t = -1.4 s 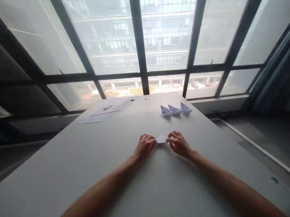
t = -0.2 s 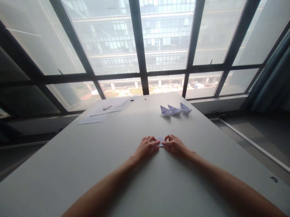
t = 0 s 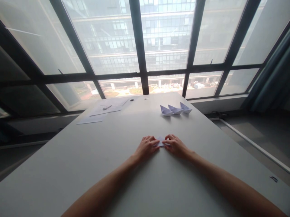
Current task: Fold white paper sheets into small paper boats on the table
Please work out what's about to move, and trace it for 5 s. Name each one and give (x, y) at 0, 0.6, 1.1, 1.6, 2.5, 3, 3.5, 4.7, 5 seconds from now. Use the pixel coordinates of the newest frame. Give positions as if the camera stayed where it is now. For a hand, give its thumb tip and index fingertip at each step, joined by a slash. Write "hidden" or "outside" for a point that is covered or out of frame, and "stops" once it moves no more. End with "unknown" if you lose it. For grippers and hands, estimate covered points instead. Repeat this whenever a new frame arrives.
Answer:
left hand: (159, 148)/(161, 143) (159, 146)/(159, 142) (158, 144)/(159, 143) (157, 142)/(159, 136) (157, 142)/(158, 144) (158, 146)/(161, 141) stops
right hand: (166, 146)/(161, 144) (166, 146)/(162, 142) (166, 145)/(162, 137) (168, 143)/(163, 133) (167, 144)/(162, 146) (164, 149)/(164, 150) (163, 150)/(163, 146) (165, 148)/(160, 140) (165, 147)/(161, 140)

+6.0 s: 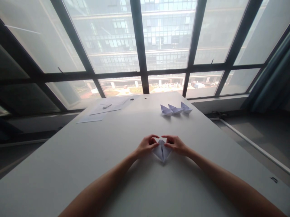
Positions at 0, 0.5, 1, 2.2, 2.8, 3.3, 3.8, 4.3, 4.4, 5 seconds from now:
white paper sheet with boat folds: (162, 150) (162, 146) (161, 135) (159, 140) (162, 145) (161, 143) (160, 140) (162, 137) (162, 139) (161, 143)
left hand: (160, 144)/(160, 139) (158, 140)/(157, 137) (150, 133)/(149, 130) (156, 138)/(152, 129) (161, 143)/(151, 126) (162, 146)/(162, 136) (162, 146)/(159, 133) (161, 142)/(160, 137) stops
right hand: (164, 144)/(161, 138) (165, 141)/(163, 136) (172, 132)/(172, 131) (166, 141)/(165, 139) (164, 143)/(166, 147) (162, 145)/(163, 142) (162, 149)/(160, 140) (161, 146)/(162, 141) (161, 146)/(162, 142) (165, 141)/(168, 143)

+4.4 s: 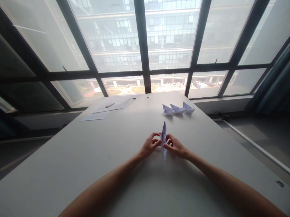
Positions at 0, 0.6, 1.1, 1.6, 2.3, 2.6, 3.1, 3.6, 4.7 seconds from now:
white paper sheet with boat folds: (164, 139) (163, 143) (163, 141) (163, 143) (154, 117) (158, 113) stops
left hand: (162, 141)/(161, 137) (162, 141)/(160, 137) (160, 143)/(160, 136) (161, 142)/(162, 138) (153, 121)/(150, 120) (155, 113)/(154, 114) (149, 112)/(148, 113) (156, 141)/(153, 133) (158, 145)/(156, 136)
right hand: (163, 145)/(164, 142) (167, 140)/(170, 143) (170, 142)/(172, 141) (168, 141)/(168, 137) (176, 132)/(174, 132) (176, 131)/(174, 132) (176, 131)/(174, 131) (168, 139)/(166, 131) (166, 144)/(165, 135)

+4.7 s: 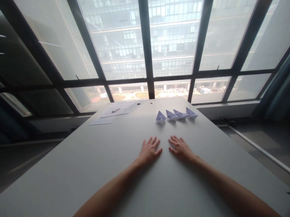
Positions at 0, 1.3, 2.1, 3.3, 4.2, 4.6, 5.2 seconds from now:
white paper sheet with boat folds: (160, 118) (160, 118) (161, 118) (157, 149) (158, 153) stops
left hand: (162, 150)/(160, 140) (156, 141)/(158, 139) (159, 118)/(158, 118) (149, 136)/(154, 139) (157, 146)/(157, 142) (157, 146)/(157, 142) (153, 147)/(155, 142)
right hand: (170, 148)/(168, 140) (171, 149)/(168, 140) (171, 147)/(169, 139) (162, 144)/(159, 146) (161, 141)/(165, 143) (166, 136)/(166, 140) (165, 140)/(163, 140)

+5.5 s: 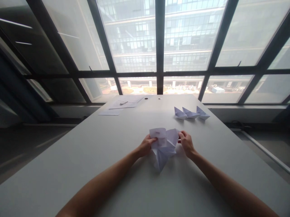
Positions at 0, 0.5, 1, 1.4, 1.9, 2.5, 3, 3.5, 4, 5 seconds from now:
white paper sheet with boat folds: (164, 146) (163, 137) (163, 138) (166, 138) (169, 147) (151, 145) (122, 147) (122, 142) stops
white paper sheet with boat folds: (180, 114) (180, 114) (180, 114) (180, 114) (180, 114) (180, 114) (180, 114) (178, 114) (163, 132) (166, 141)
left hand: (159, 139)/(160, 135) (153, 134)/(148, 124) (155, 138)/(152, 124) (157, 140)/(151, 124) (150, 135)/(152, 125) (152, 154)/(155, 140) (126, 153)/(128, 139) (153, 131)/(155, 130) (162, 125)/(161, 126) (157, 126)/(160, 129)
right hand: (179, 133)/(178, 136) (182, 130)/(182, 131) (174, 141)/(177, 132) (182, 136)/(179, 130) (184, 134)/(181, 131) (155, 156)/(156, 142) (141, 158)/(139, 146) (184, 117)/(182, 119) (163, 141)/(162, 143) (176, 131)/(173, 132)

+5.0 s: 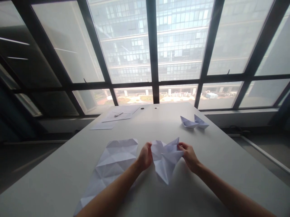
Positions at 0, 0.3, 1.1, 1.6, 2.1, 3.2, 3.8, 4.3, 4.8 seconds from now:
white paper sheet with boat folds: (166, 159) (168, 159) (168, 165) (171, 152) (167, 144) (117, 172) (117, 172) (121, 171) (117, 172)
right hand: (177, 146)/(173, 146) (176, 145)/(174, 147) (177, 144)/(177, 149) (185, 139)/(186, 140) (186, 144)/(187, 143) (133, 144)/(134, 136) (125, 170)/(126, 158) (129, 175)/(129, 159) (137, 162)/(137, 150)

